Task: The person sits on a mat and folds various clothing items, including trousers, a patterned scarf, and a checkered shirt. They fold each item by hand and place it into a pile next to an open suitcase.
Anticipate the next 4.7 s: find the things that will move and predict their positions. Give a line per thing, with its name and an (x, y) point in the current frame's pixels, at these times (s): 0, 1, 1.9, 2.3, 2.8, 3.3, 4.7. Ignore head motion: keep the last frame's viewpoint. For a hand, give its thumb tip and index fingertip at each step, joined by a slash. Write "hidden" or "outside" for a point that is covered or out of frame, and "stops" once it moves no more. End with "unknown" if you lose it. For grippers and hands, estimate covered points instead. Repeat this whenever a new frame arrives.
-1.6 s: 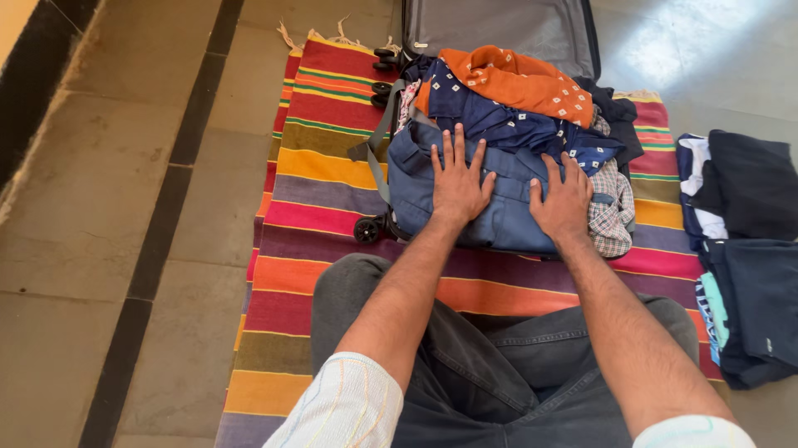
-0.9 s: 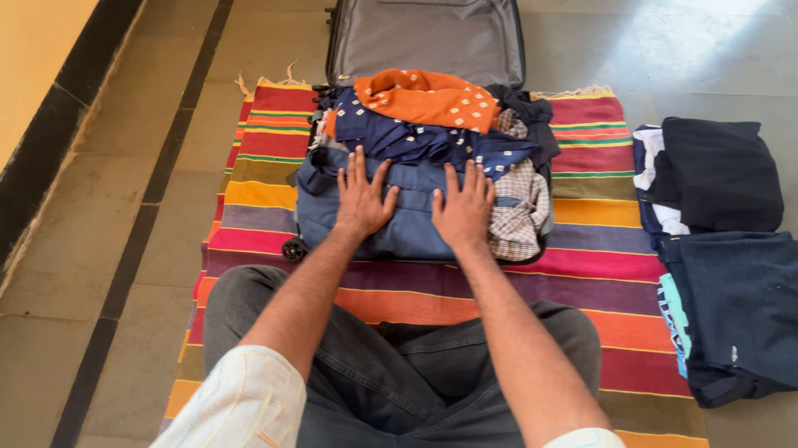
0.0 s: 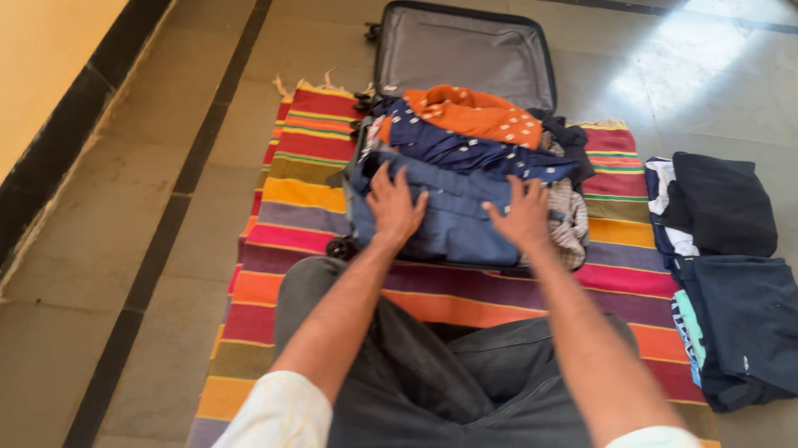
blue trousers: (443, 209) (441, 206) (418, 190) (417, 231) (443, 178) (457, 211) (482, 166)
left hand: (425, 194)/(400, 167) (402, 189)/(392, 167) (452, 245)/(458, 234) (414, 210)/(427, 204) (351, 151)/(379, 154) (392, 177)/(376, 159) (415, 182)/(414, 152)
right hand: (486, 206)/(512, 176) (451, 245)/(459, 213) (475, 213)/(453, 192) (477, 264)/(487, 205) (508, 200)/(522, 181) (521, 196)/(533, 176) (554, 179)/(576, 163)

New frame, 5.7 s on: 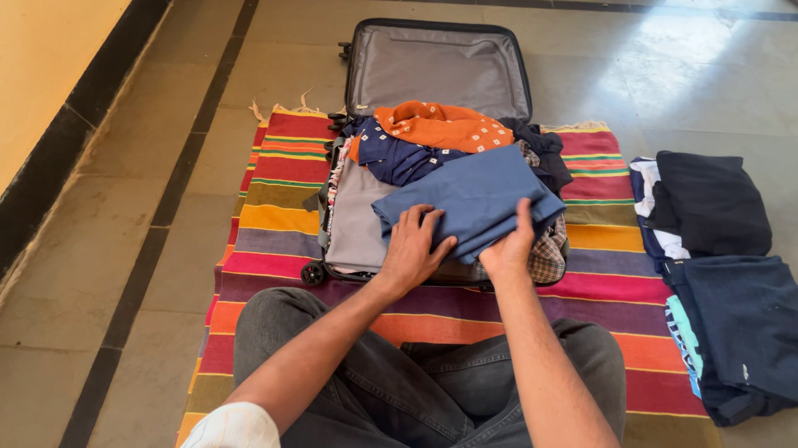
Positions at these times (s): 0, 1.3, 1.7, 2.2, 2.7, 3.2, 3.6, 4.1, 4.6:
blue trousers: (471, 202) (444, 201) (441, 205) (440, 203) (445, 205) (483, 191) (488, 198) (498, 214) (574, 211)
left hand: (455, 240)/(441, 207) (408, 208)/(385, 174) (464, 261)/(471, 221) (451, 271)/(467, 240) (400, 214)/(355, 181) (506, 212)/(506, 169) (516, 213)/(510, 188) (500, 223)/(497, 206) (582, 200)/(592, 180)
right hand: (523, 201)/(498, 190) (471, 258)/(514, 214) (480, 297)/(524, 233) (520, 255)/(507, 234) (474, 245)/(481, 209) (490, 247)/(494, 215) (519, 236)/(524, 203) (509, 239)/(520, 210) (690, 226)/(617, 198)

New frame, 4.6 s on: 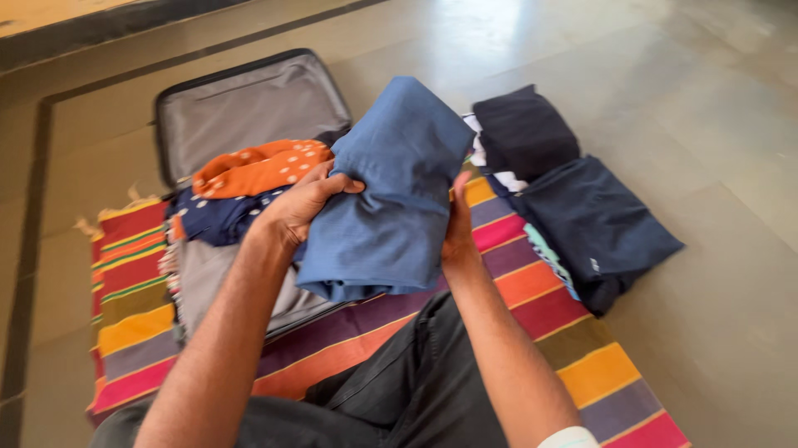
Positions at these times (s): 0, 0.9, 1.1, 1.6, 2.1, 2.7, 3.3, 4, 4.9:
blue trousers: (387, 193) (617, 240) (667, 283) (718, 354) (711, 357) (685, 340) stops
orange and navy patterned scarf: (243, 189) (243, 189) (243, 189) (243, 189) (243, 189) (243, 189) (243, 189) (243, 189) (274, 194)
left hand: (358, 187)/(370, 164) (555, 249)/(547, 227) (612, 297)/(600, 270) (680, 310)/(667, 268) (687, 319)/(721, 303) (669, 346)/(698, 329) (531, 240)/(554, 223) (263, 246)/(241, 221) (241, 220)/(231, 204)
right hand: (466, 175)/(411, 169) (702, 248)/(687, 233) (754, 284)/(754, 270) (743, 406)/(740, 388) (677, 384)/(669, 384) (693, 365)/(732, 355) (622, 289)/(646, 268) (334, 242)/(331, 203) (301, 157)/(299, 146)

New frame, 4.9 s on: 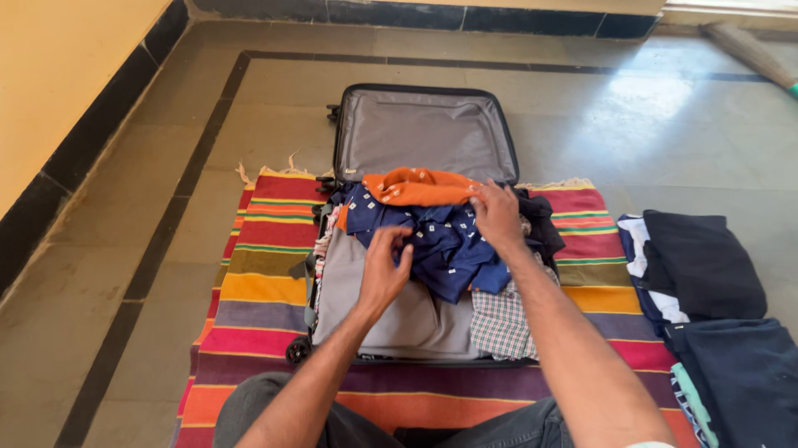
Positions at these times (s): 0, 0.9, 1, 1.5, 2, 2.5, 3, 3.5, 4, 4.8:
orange and navy patterned scarf: (426, 224) (512, 209) (517, 204) (558, 207) (493, 90) (439, 250) (439, 252) (428, 210) (430, 223) (407, 228)
left hand: (409, 247)/(405, 229) (471, 159)/(477, 163) (482, 190)/(484, 180) (400, 206)/(393, 193) (271, 9)/outside (292, 353)/(288, 328) (289, 238)/(299, 224) (394, 226)/(392, 196) (477, 280)/(478, 251) (448, 234)/(434, 206)
right hand: (471, 198)/(472, 188) (624, 68)/(606, 75) (654, 56)/(629, 61) outside outside (633, 317)/(613, 310) (619, 246)/(605, 247) (512, 211)/(526, 196) (573, 254)/(572, 253) (485, 259)/(486, 238)

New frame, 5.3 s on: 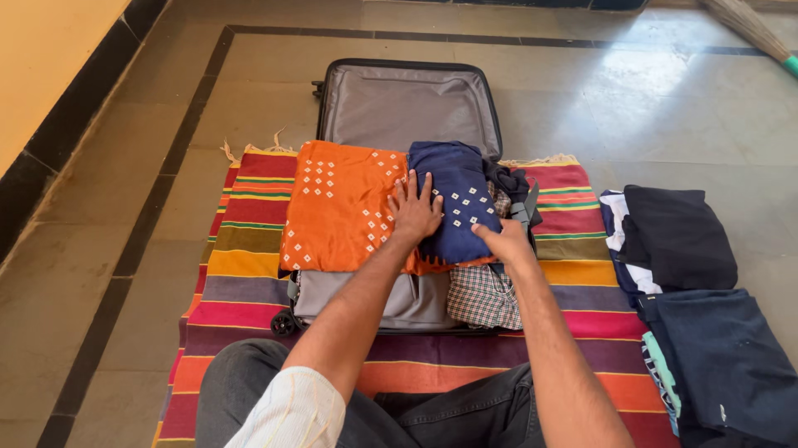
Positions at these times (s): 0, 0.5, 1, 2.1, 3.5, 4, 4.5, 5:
orange and navy patterned scarf: (393, 208) (410, 218) (362, 225) (423, 233) (363, 230) stops
left hand: (441, 199)/(427, 175) (470, 216)/(467, 193) (374, 208)/(368, 194) (438, 247)/(419, 212) (376, 247)/(349, 212) (368, 242)/(353, 209) (349, 249)/(312, 244) (345, 244)/(333, 262)
right hand: (479, 226)/(486, 223) (517, 242)/(516, 231) (392, 217)/(414, 205) (472, 243)/(478, 231) (349, 210)/(341, 188) (367, 217)/(366, 191) (368, 276)/(398, 245) (367, 274)/(390, 257)

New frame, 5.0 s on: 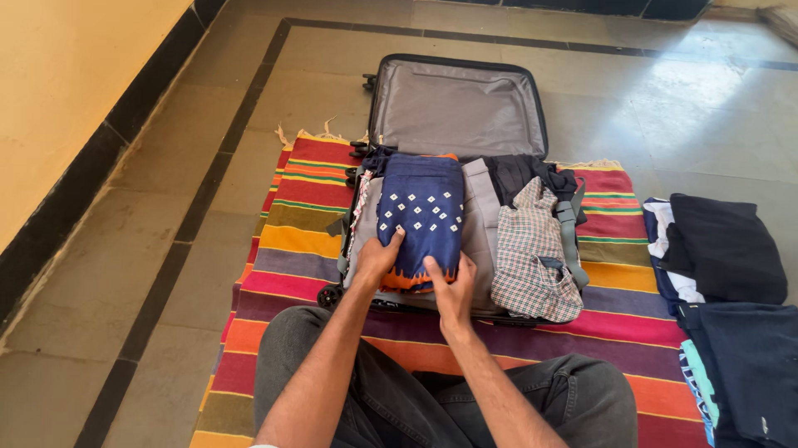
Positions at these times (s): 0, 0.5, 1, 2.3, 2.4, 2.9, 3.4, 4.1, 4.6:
orange and navy patterned scarf: (421, 218) (425, 222) (447, 236) (570, 256) (585, 259) (667, 286) outside outside outside
left hand: (402, 231)/(385, 248) (402, 229)/(415, 244) (402, 248)/(428, 239) (494, 216)/(524, 207) (510, 216)/(540, 206) (592, 221)/(622, 221) (753, 273)/outside outside outside
right hand: (428, 260)/(447, 247) (432, 256)/(463, 251) (481, 255)/(494, 242) (649, 286)/(640, 275) (664, 292)/(654, 280) (750, 338)/(730, 323) outside outside outside

